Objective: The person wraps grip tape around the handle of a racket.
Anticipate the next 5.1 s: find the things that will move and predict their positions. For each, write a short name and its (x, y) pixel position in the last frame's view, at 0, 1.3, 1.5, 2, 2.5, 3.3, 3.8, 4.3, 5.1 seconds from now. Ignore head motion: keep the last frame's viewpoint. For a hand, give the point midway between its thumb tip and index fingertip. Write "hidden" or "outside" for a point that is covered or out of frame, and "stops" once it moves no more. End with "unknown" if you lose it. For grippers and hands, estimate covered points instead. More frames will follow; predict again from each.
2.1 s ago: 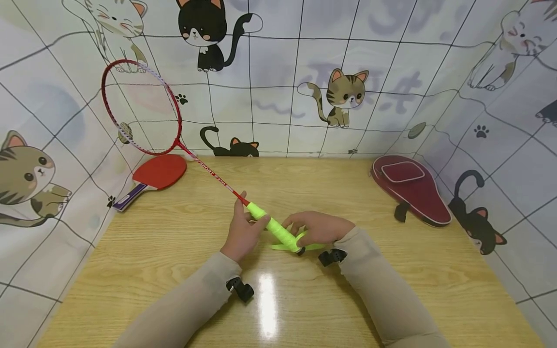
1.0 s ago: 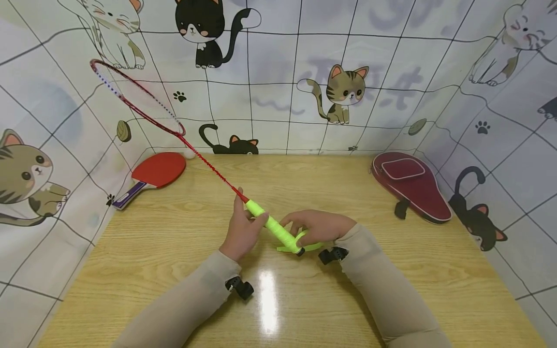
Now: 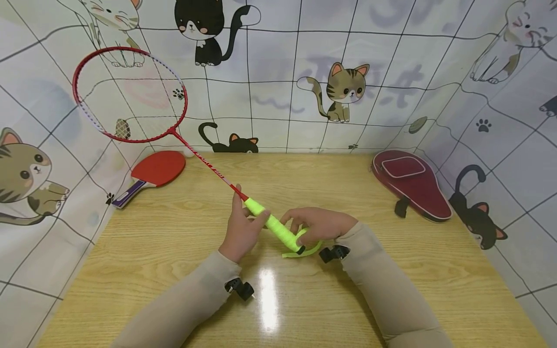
red badminton racket: (188, 146) (183, 149) (182, 150) (182, 151) (181, 151) (185, 150) (182, 150) (180, 152) (177, 153)

